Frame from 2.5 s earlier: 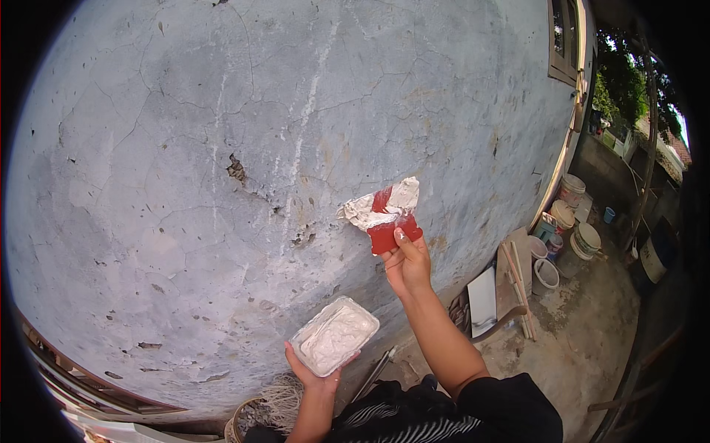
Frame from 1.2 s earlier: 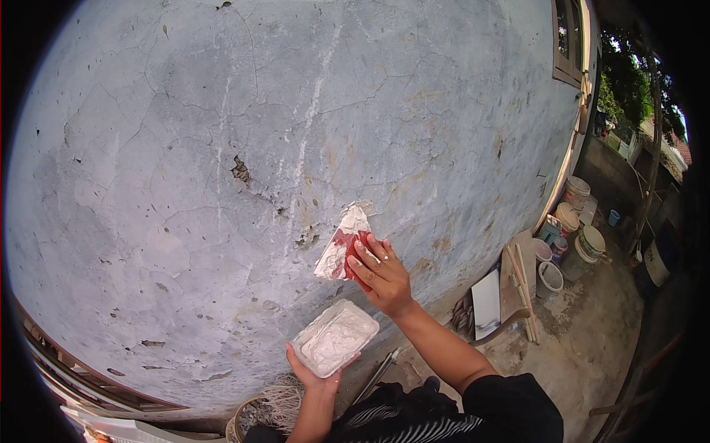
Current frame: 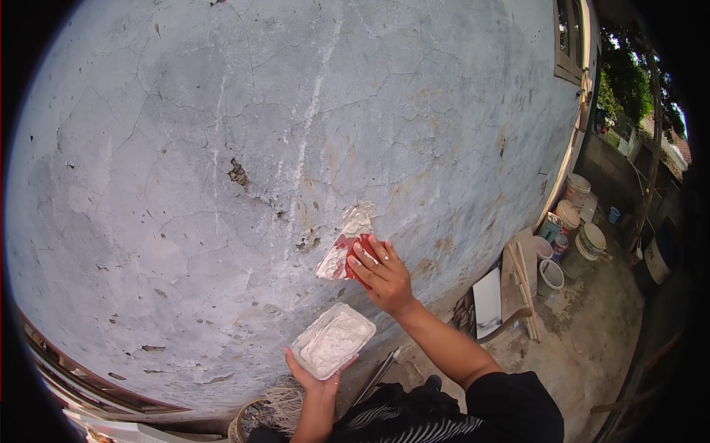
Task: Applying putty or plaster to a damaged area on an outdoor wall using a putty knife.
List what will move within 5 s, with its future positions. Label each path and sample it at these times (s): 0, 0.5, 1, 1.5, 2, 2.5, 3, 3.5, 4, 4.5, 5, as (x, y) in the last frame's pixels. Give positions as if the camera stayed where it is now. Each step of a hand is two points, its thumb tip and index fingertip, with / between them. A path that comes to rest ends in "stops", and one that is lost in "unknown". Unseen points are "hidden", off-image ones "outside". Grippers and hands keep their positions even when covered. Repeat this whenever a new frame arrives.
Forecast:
red putty knife: (349, 255) (412, 242) (391, 231) (374, 224) (393, 219) (408, 231) (382, 245) (372, 222) (419, 245) (376, 231) (380, 242)
right hand: (365, 274)/(349, 258) (409, 266)/(407, 249) (396, 243)/(392, 236) (388, 236)/(381, 225) (405, 230)/(399, 221) (419, 238)/(413, 228) (395, 252)/(392, 248) (384, 230)/(380, 225) (427, 259)/(426, 245) (375, 258)/(360, 238) (383, 269)/(366, 251)

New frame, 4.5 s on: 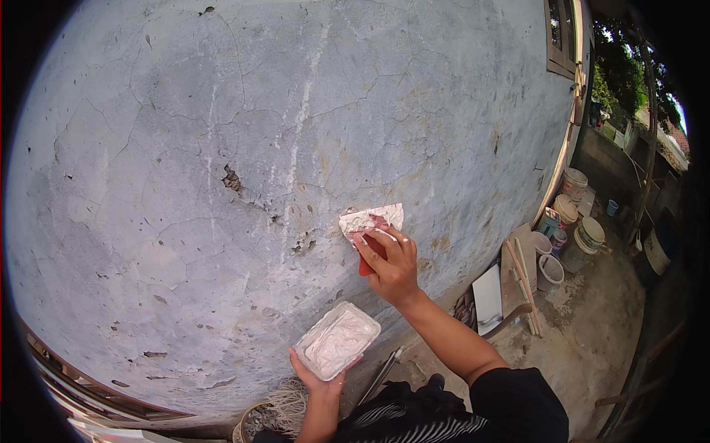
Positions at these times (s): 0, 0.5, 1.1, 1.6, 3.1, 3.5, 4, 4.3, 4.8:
red putty knife: (372, 231) (376, 242) (365, 235) (392, 223) (377, 246) (384, 256) (371, 237) (388, 230) (370, 238)
plastic tub of white putty: (335, 339) (337, 339) (338, 340) (334, 342) (335, 344) (332, 347) (329, 348) stops
right hand: (371, 259)/(356, 239) (379, 269)/(362, 252) (375, 235)/(369, 229) (404, 222)/(399, 216) (373, 272)/(359, 250) (395, 274)/(388, 257) (378, 237)/(373, 232) (395, 224)/(392, 221) (383, 227)/(379, 226)

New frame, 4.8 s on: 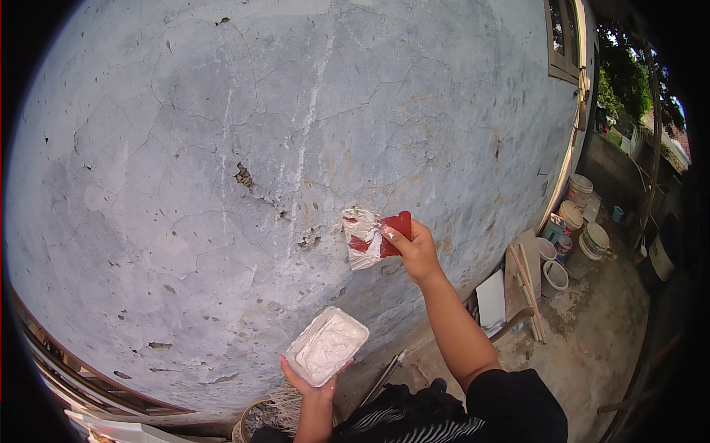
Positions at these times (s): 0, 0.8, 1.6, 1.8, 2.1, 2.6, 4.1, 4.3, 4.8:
red putty knife: (374, 237) (416, 213) (397, 262) (410, 242) (375, 225) (418, 229) (386, 226) (388, 251) (393, 253)
right hand: (386, 227)/(382, 226) (419, 232)/(417, 213) (408, 273)/(400, 258) (419, 239)/(412, 233) (392, 217)/(382, 215) (429, 232)/(422, 226) (392, 254)/(377, 235) (392, 275)/(378, 258) (401, 254)/(395, 244)

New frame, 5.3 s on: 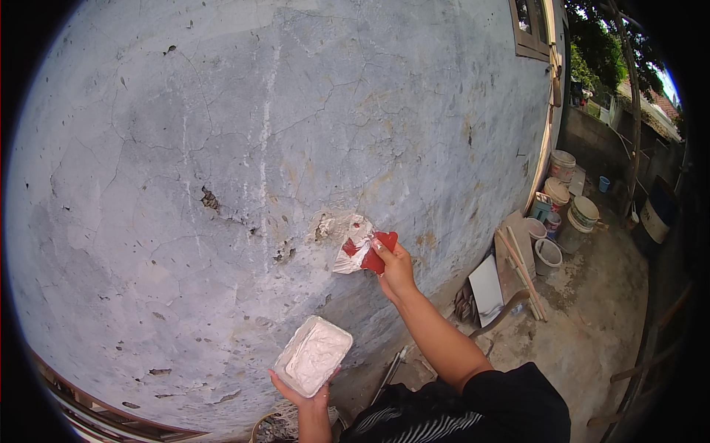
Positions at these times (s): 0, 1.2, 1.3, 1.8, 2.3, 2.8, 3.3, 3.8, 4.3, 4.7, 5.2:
red putty knife: (365, 247) (380, 234) (356, 230) (374, 242) (380, 247) (419, 268) (391, 342) (382, 321) (393, 291) (391, 303) (381, 256)
plastic tub of white putty: (313, 356) (316, 353) (317, 354) (316, 358) (322, 357) (355, 347) (371, 349) (375, 347) (369, 345) (344, 337) (331, 332)
left hand: (266, 372)/(293, 346) (268, 368)/(295, 343) (269, 368)/(296, 342) (267, 374)/(293, 348) (275, 377)/(300, 347) (305, 373)/(328, 343) (323, 371)/(348, 339) (326, 366)/(350, 338) (322, 365)/(345, 338) (299, 356)/(325, 328) (281, 345)/(313, 320)
right hand: (375, 241)/(369, 236) (393, 233)/(386, 224) (374, 229)/(367, 221) (388, 239)/(381, 231) (392, 244)/(387, 239) (428, 268)/(424, 265) (398, 338)/(390, 339) (386, 322)/(382, 319) (404, 284)/(398, 277) (411, 296)/(403, 297) (402, 265)/(393, 253)

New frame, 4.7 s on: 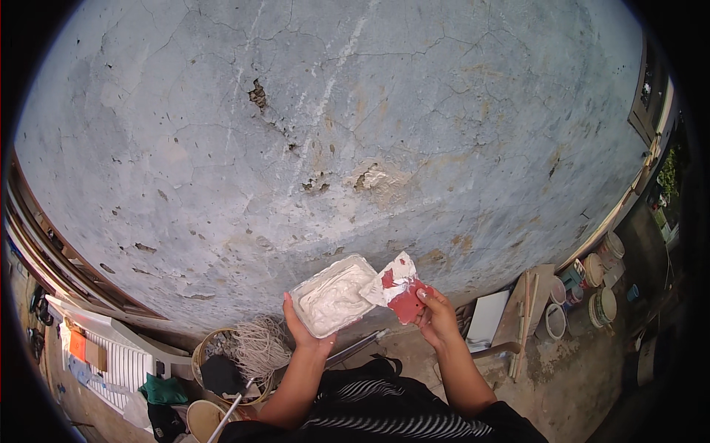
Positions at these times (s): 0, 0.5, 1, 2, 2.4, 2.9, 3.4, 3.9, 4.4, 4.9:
red putty knife: (397, 287) (414, 237) (388, 210) (387, 201) (390, 201) (390, 200) (375, 193) (366, 199) (370, 207) (366, 214)
plastic tub of white putty: (336, 296) (326, 284) (286, 302) (225, 302) (224, 302) (227, 303) (237, 301) (246, 304) stops
left hand: (283, 292)/(323, 278) (272, 273)/(316, 264) (236, 288)/(276, 282) (178, 302)/(210, 285) (176, 302)/(208, 285) (178, 304)/(210, 286) (186, 300)/(220, 283) (195, 301)/(231, 286) stops
right hand: (420, 291)/(412, 287) (430, 258)/(427, 240) (396, 237)/(404, 219) (395, 227)/(405, 210) (396, 225)/(405, 209) (395, 228)/(404, 212) (387, 219)/(394, 201) (377, 226)/(383, 210) (374, 234)/(379, 217) (372, 237)/(375, 221)

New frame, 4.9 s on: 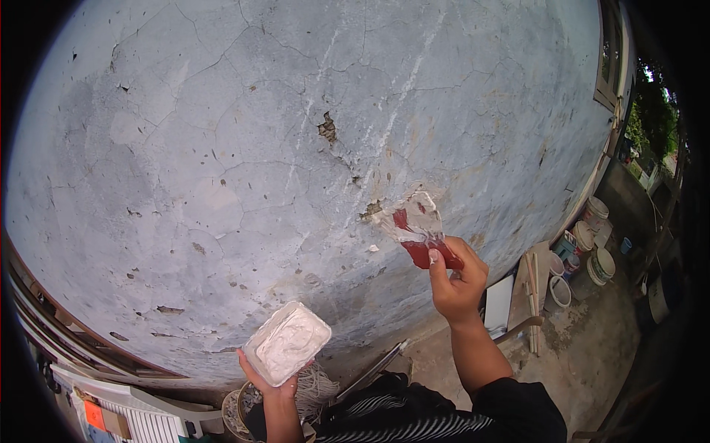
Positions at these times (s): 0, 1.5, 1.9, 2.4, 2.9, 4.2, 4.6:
red putty knife: (419, 230) (424, 224) (409, 230) (436, 227) (435, 234) (384, 243) (407, 252)
left hand: (234, 352)/(266, 328) (235, 352)/(267, 328) (239, 351)/(272, 328) (237, 350)/(270, 327) (240, 343)/(274, 323) stops
right hand: (429, 250)/(430, 235) (431, 247)/(431, 231) (420, 250)/(420, 234) (453, 244)/(447, 231) (435, 255)/(443, 237) (387, 264)/(382, 249) (414, 278)/(407, 265)

